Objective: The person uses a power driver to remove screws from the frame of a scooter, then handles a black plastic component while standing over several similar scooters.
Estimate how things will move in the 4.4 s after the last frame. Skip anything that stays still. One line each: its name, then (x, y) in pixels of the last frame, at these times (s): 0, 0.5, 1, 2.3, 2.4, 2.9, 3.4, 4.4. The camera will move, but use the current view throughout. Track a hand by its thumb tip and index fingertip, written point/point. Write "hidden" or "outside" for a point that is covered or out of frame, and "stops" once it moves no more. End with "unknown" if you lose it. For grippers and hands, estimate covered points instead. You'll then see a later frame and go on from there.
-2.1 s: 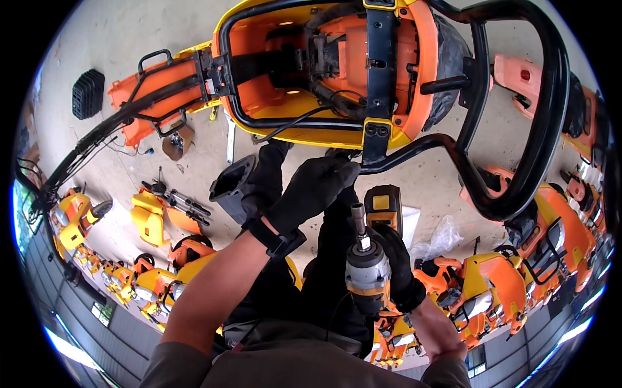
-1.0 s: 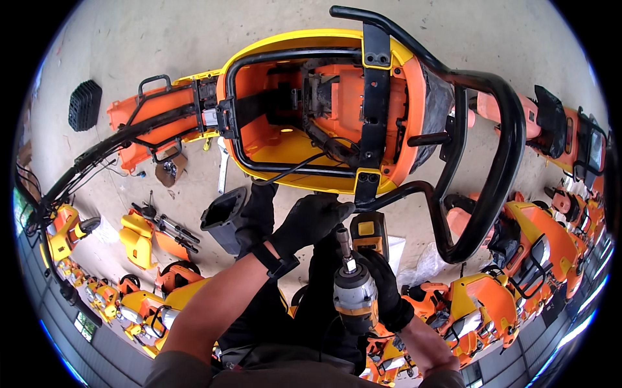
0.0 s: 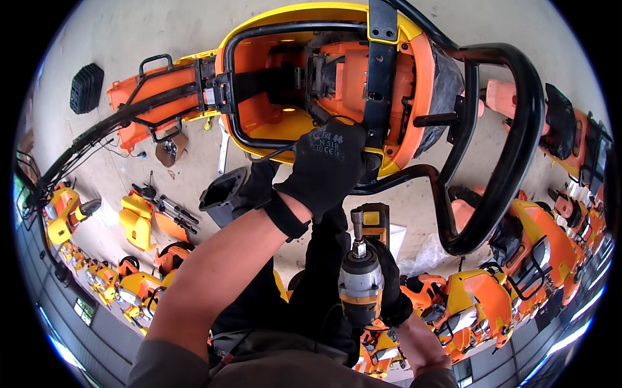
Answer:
yellow and black cordless impact driver: (362, 281) (374, 274) (373, 277) (375, 278) (377, 280) (382, 274) (383, 256) (410, 238)
metal socket bit: (358, 226) (376, 216) (377, 218) (367, 205) (367, 206) (372, 193) (373, 179) hidden
left hand: (372, 154)/(361, 147) (373, 159)/(358, 148) (368, 150)/(357, 142) (363, 176)/(366, 189) (364, 179)/(365, 191) (365, 169)/(374, 185) (364, 173)/(374, 176) (356, 286)/(360, 278)
right hand: (366, 260)/(363, 243) (367, 260)/(362, 247) (376, 256)/(363, 250) (386, 248)/(367, 246) (384, 252)/(363, 251) (374, 268)/(368, 251) (371, 268)/(368, 248) (362, 259)/(383, 244)

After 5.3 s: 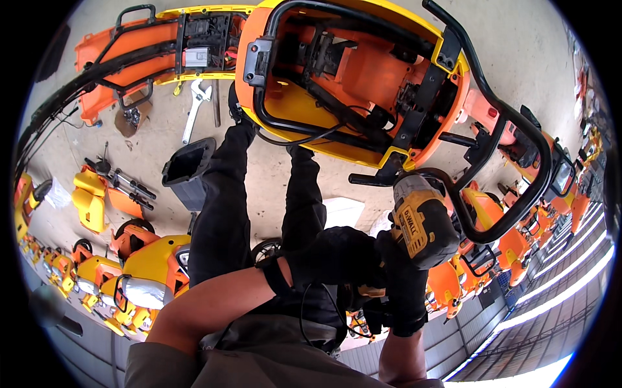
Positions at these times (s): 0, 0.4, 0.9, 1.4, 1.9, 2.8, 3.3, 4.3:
yellow and black cordless impact driver: (421, 225) (417, 225) (416, 223) (414, 224) (415, 223) (401, 247) (382, 257) (377, 266)
left hand: (378, 273)/(374, 262) (370, 266)/(372, 255) (373, 268)/(369, 257) (362, 264)/(364, 253) (368, 266)/(369, 254) (367, 183)/(369, 181) (365, 186)/(372, 183) (361, 191)/(368, 189)
right hand: (381, 242)/(396, 225) (378, 243)/(391, 225) (374, 238)/(394, 223) (372, 240)/(395, 222) (376, 238)/(388, 229) (373, 260)/(381, 240) (366, 266)/(361, 249) (380, 258)/(362, 243)

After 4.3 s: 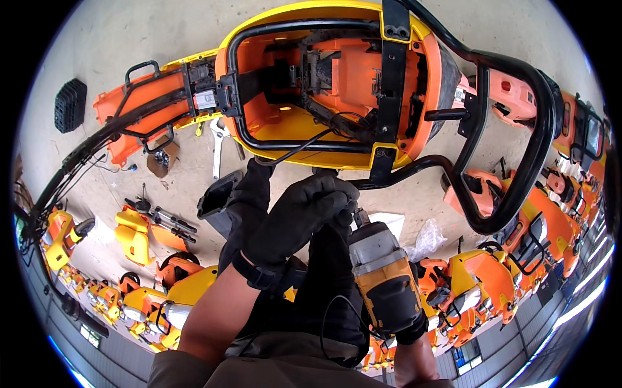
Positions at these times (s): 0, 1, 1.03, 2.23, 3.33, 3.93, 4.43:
yellow and black cordless impact driver: (383, 276) (353, 218) (353, 212) (386, 163) (384, 164) (384, 173) (384, 173)
left hand: (342, 196)/(355, 193) (286, 194)/(296, 200) (286, 187)/(295, 194) (302, 94)/(296, 86) (300, 90)/(299, 90) (296, 91)/(297, 91) (306, 96)/(310, 100)
right hand: (389, 268)/(370, 253) (370, 202)/(352, 203) (372, 198)/(355, 199) (383, 160)/(393, 154) (371, 171)/(376, 170) (352, 135)/(352, 133) (331, 84)/(337, 76)

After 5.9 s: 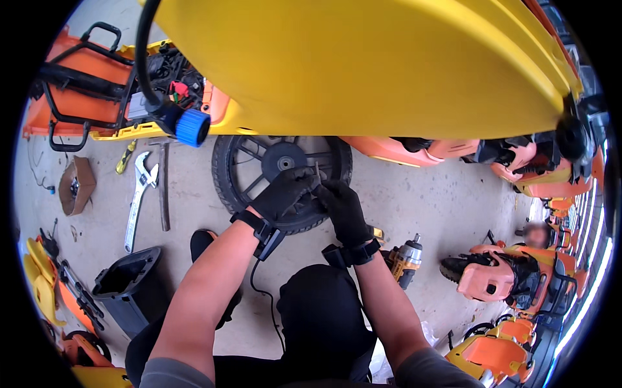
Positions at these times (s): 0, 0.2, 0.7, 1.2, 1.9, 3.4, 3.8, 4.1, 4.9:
yellow and black cordless impact driver: (402, 260) (402, 260) (390, 258) (426, 309) outside hidden hidden hidden hidden
metal socket bit: (318, 173) (334, 181) (360, 221) (385, 274) hidden hidden hidden hidden hidden
left hand: (317, 176)/(323, 179) (336, 176)/(341, 184) (350, 221)/(353, 223) (361, 271)/(372, 272) unknown
right hand: (321, 190)/(319, 186) (341, 237)/(337, 235) (375, 252)/(387, 244) (398, 316)/(407, 300) outside unknown

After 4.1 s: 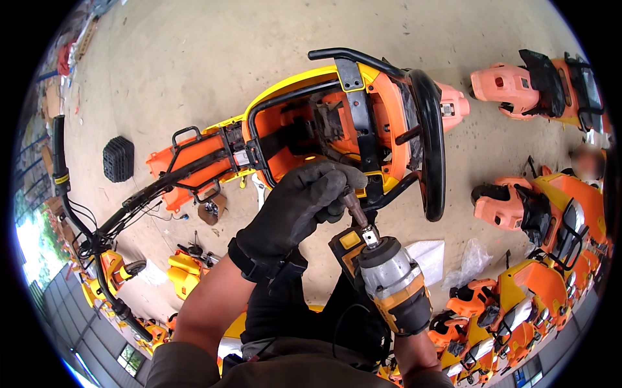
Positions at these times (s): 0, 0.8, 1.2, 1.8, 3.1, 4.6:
yellow and black cordless impact driver: (393, 281) (374, 284) (365, 276) (373, 171) (339, 89) (321, 86)
metal socket bit: (356, 210) (346, 204) (345, 195) hidden hidden hidden
left hand: (335, 174)/(355, 180) (320, 166)/(343, 179) (321, 161)/(347, 174) (350, 110)/(362, 107) (344, 164)/(354, 173) (347, 178)/(356, 162)
right hand: (361, 275)/(364, 255) (352, 278)/(351, 258) (353, 267)/(352, 250) (361, 217)/(369, 198) (358, 162)/(366, 151) (357, 160)/(356, 146)

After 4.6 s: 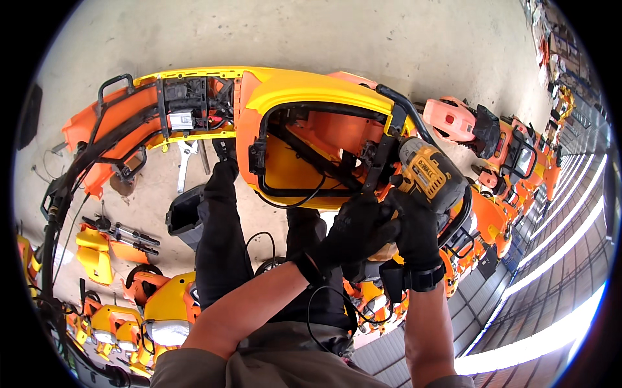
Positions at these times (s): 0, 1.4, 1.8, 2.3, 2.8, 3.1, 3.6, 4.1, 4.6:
yellow and black cordless impact driver: (429, 180) (430, 179) (427, 178) (422, 183) (420, 206) (400, 257) (401, 279) (391, 275) (372, 273)
metal socket bit: hidden hidden hidden hidden hidden (397, 205) (384, 235) (375, 253) (347, 245)
left hand: (396, 228)/(395, 212) (396, 229)/(395, 213) (390, 202)/(389, 188) (394, 128)/(396, 147) (410, 151)/(406, 151) (401, 179)/(400, 199) (408, 277)/(400, 269) (383, 250)/(383, 241) (383, 251)/(381, 249)
right hand: (390, 206)/(390, 194) (392, 206)/(393, 188) (394, 198)/(394, 183) (394, 196)/(392, 191) (384, 211)/(394, 200) (367, 247)/(379, 234) (376, 280)/(371, 276) (371, 284)/(369, 279) (346, 277)/(349, 269)

